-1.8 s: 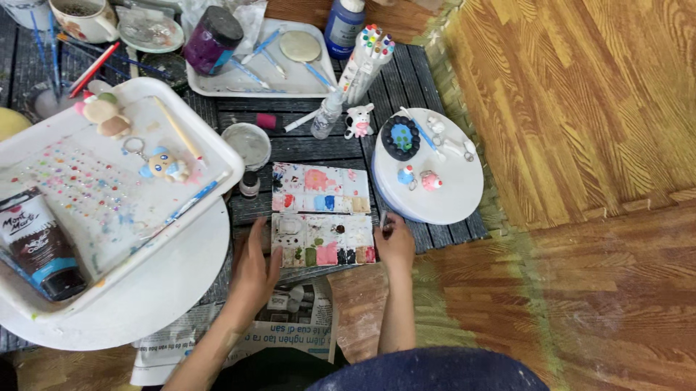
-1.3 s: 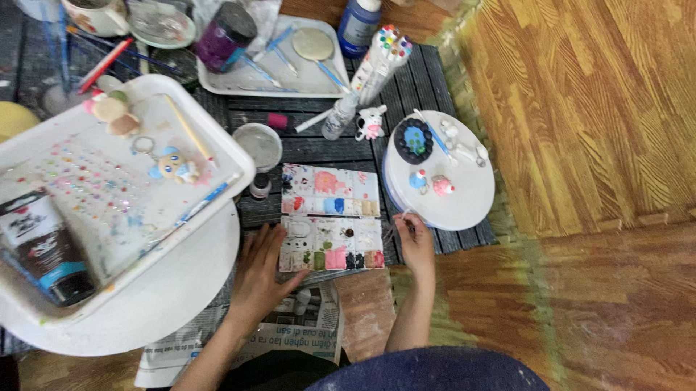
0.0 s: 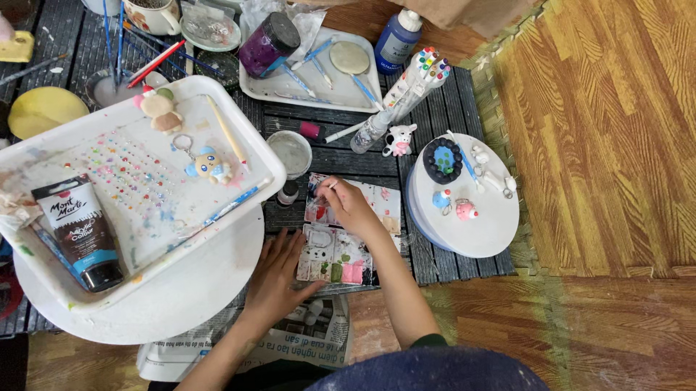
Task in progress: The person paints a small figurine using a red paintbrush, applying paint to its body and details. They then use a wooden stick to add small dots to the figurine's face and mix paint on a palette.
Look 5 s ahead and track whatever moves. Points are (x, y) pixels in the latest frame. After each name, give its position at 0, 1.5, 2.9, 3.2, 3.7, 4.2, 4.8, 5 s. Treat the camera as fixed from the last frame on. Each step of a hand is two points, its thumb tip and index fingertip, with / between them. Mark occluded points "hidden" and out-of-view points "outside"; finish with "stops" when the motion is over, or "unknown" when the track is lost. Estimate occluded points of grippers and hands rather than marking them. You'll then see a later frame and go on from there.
thin pale pink paintbrush: (328, 189) (318, 183) (313, 184) (314, 183) (316, 182) (321, 176) (323, 211) (324, 211)
right hand: (324, 190)/(322, 193) (317, 174)/(315, 185) (308, 186)/(306, 192) (309, 185)/(309, 193) (310, 183)/(308, 192) (317, 176)/(313, 185) (309, 218)/(319, 217) (309, 215)/(314, 217)

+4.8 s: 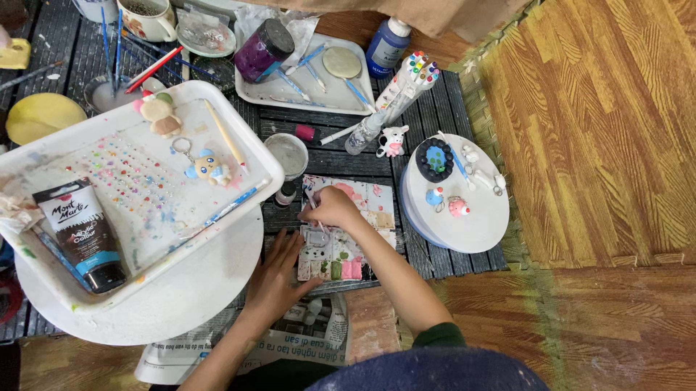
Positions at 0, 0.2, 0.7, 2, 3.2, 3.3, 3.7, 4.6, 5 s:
thin pale pink paintbrush: (316, 211) (317, 211) (316, 211) (322, 211) (393, 195) (391, 192) (376, 185) (309, 192) (305, 189)
right hand: (302, 217)/(312, 216) (302, 215)/(307, 217) (303, 213)/(304, 217) (308, 221)/(308, 221) (384, 197)/(393, 197) (382, 194)/(392, 193) (371, 182)/(366, 181) (310, 196)/(313, 192) (304, 194)/(305, 195)

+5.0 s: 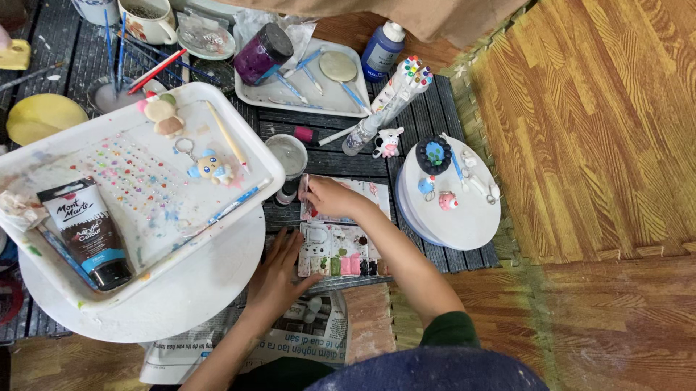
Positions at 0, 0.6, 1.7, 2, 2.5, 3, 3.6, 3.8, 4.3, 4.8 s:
thin pale pink paintbrush: (306, 189) (300, 188) (305, 187) (311, 184) (322, 174) (336, 167) (354, 161) (377, 167) (406, 185) (425, 195)
white folding paint palette: (345, 226) (345, 226) (351, 235) (354, 233) stops
left hand: (321, 279)/(299, 234) (321, 278)/(300, 234) (321, 280)/(308, 234) (323, 279)/(309, 236) (323, 279)/(308, 238) (324, 282)/(309, 238) (323, 279)/(308, 239) (328, 276)/(312, 233) (394, 206)/(393, 194) (395, 202)/(399, 200)
right hand: (304, 194)/(305, 195) (298, 198)/(300, 193) (302, 194)/(300, 197) (306, 190)/(304, 195) (317, 180)/(314, 183) (332, 168)/(328, 170) (351, 157)/(345, 157) (372, 165)/(368, 163) (402, 183)/(400, 180) (426, 187)/(424, 186)

